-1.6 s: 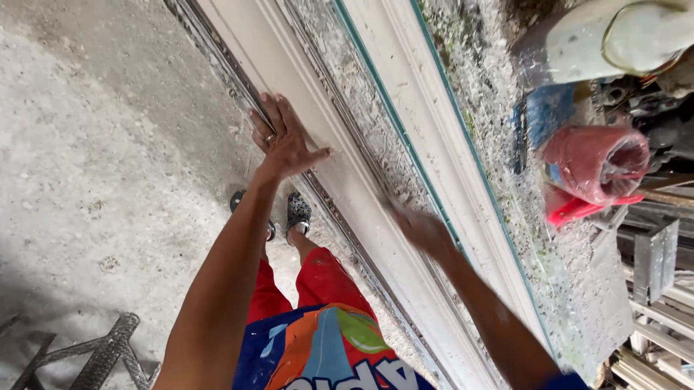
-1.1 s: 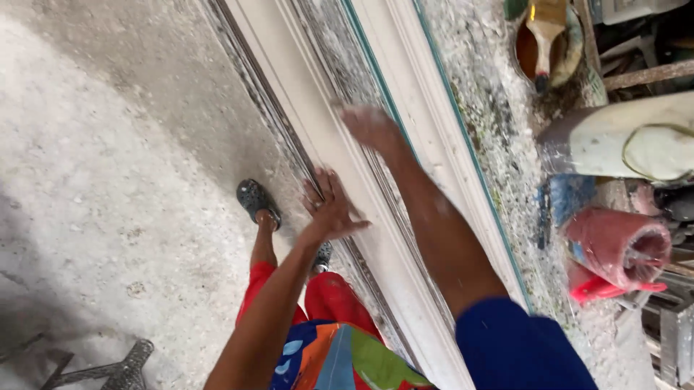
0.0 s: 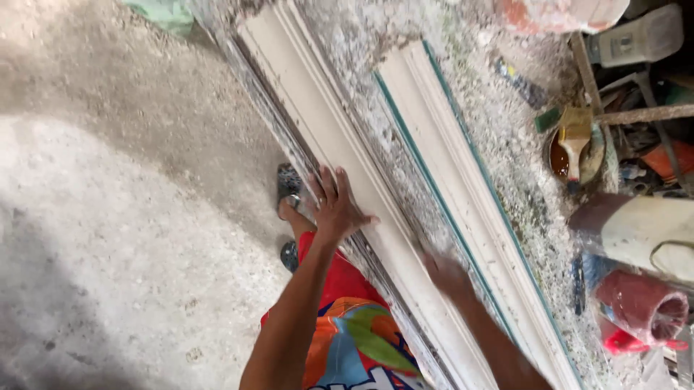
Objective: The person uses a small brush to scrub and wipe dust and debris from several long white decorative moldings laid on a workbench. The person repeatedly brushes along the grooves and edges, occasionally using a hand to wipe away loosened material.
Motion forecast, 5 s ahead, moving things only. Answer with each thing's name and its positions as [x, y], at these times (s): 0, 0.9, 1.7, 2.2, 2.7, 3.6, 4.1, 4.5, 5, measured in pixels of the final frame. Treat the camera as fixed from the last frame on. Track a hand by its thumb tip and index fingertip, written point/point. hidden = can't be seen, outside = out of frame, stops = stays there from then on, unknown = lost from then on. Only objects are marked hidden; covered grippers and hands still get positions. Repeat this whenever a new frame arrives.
red-handled metal scraper: [427, 256] [404, 189] outside [336, 92] [304, 42] outside outside outside outside
left hand: [377, 220]/[339, 166] [294, 87]/[261, 28] [293, 83]/[260, 17] [295, 83]/[264, 20] [297, 88]/[263, 23] outside outside outside outside
right hand: [408, 244]/[418, 243] [397, 181]/[397, 182] outside/[288, 15] [332, 99]/[332, 95] [302, 50]/[310, 60] outside outside outside outside/[263, 4]

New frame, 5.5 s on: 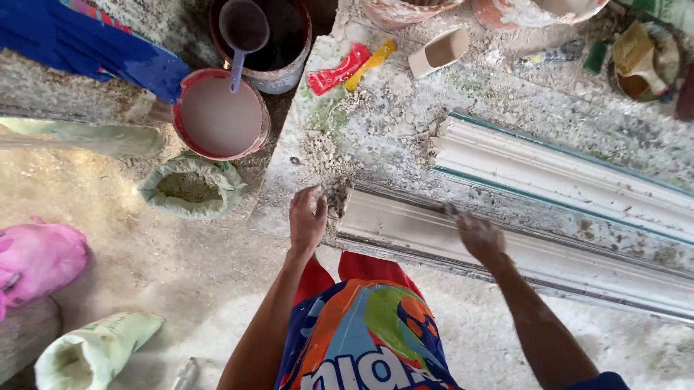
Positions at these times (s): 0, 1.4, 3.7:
red-handled metal scraper: [457, 216] [428, 223] [673, 274]
left hand: [321, 196]/[319, 184] [221, 194]/[214, 188] [617, 252]/[615, 237]
right hand: [456, 219]/[462, 217] [440, 212]/[423, 218] outside/[682, 266]

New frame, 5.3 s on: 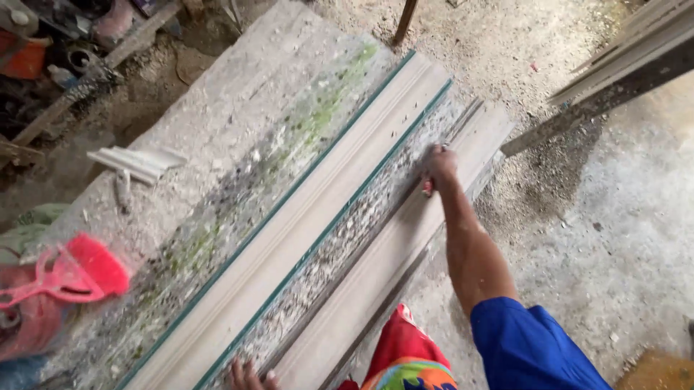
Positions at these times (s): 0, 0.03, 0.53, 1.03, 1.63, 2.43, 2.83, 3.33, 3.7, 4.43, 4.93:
red-handled metal scraper: [433, 171] [439, 169] [423, 172] [420, 166] [450, 135] [467, 115] [487, 98] [487, 139] [490, 133] [578, 52] [399, 219]
left hand: [268, 366]/[249, 356] [268, 364]/[250, 356] [315, 306]/[291, 299] [315, 308]/[291, 300] [315, 306]/[290, 303] [317, 303]/[293, 299] [317, 304]/[292, 300] [318, 304]/[291, 299] [317, 307]/[290, 302] [317, 305]/[292, 302] [315, 302]/[291, 299]
right hand: [433, 146]/[426, 159] [437, 142]/[430, 156] [426, 152]/[418, 161] [421, 156]/[433, 143] [451, 118]/[453, 126] [468, 131]/[469, 94] [477, 95]/[483, 102] [467, 142]/[458, 139] [515, 110]/[480, 129] [540, 66]/[550, 68] [398, 225]/[377, 229]

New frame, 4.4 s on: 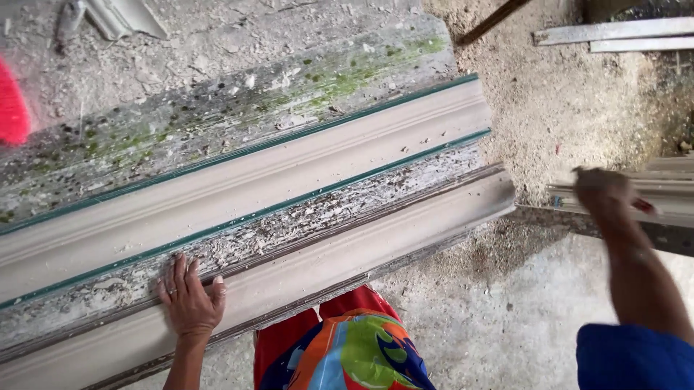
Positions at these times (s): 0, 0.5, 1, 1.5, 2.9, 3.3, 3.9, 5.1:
red-handled metal scraper: [607, 191] [350, 244] [562, 184] [397, 216] outside outside outside outside
left hand: [220, 281]/[196, 261] [218, 277]/[195, 261] [213, 282]/[190, 264] outside unknown
right hand: [567, 179]/[573, 185] [346, 248]/[323, 240] [534, 181]/[531, 175] [390, 224]/[365, 220] outside outside outside outside

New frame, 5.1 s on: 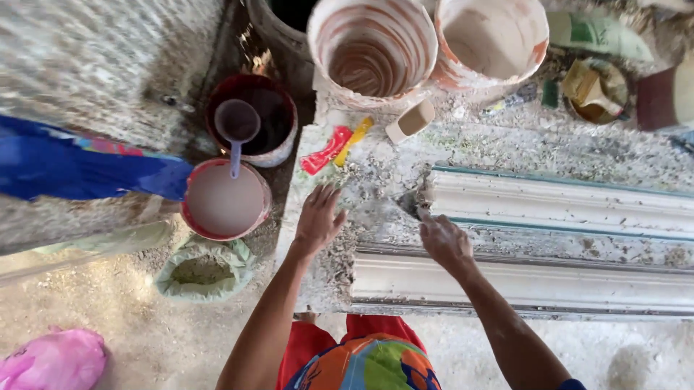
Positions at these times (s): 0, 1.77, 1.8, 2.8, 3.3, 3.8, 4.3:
red-handled metal scraper: [423, 213] [375, 209] [377, 207] [361, 196] [365, 210] [387, 177] [362, 170]
left hand: [342, 212]/[340, 190] [328, 242]/[321, 216] [328, 240]/[318, 214] [321, 235]/[313, 208] [328, 264]/[320, 234] [322, 246]/[312, 216] [317, 222]/[310, 197]
right hand: [420, 226]/[417, 217] [387, 190]/[378, 184] [396, 183]/[388, 176] [364, 194]/[358, 202] [376, 220]/[365, 221] [386, 187]/[375, 187] [366, 173]/[364, 178]

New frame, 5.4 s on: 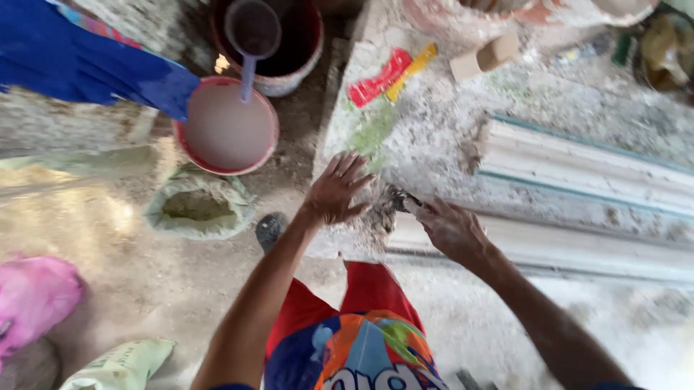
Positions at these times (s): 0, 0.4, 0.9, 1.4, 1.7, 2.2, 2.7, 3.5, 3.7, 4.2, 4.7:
red-handled metal scraper: [413, 206] [364, 277] [356, 258] [378, 294] [381, 294] [352, 278] [395, 180] [331, 166] [334, 201] [339, 217] [366, 304]
left hand: [370, 208]/[370, 177] [365, 227]/[375, 208] [355, 224]/[361, 214] [370, 237]/[391, 202] [353, 252]/[361, 227] [256, 238]/[250, 238] [305, 210]/[309, 199] [282, 230]/[292, 227] [296, 231]/[305, 226] [295, 229]/[305, 225] [195, 295]/[196, 302]
right hand: [420, 220]/[414, 214] [357, 287]/[364, 265] [351, 271]/[351, 248] [374, 315]/[380, 292] [378, 314]/[382, 290] [356, 297]/[356, 275] [391, 190]/[381, 188] [325, 177]/[345, 180] [331, 199]/[340, 213] [327, 226]/[340, 222] [365, 312]/[366, 292]

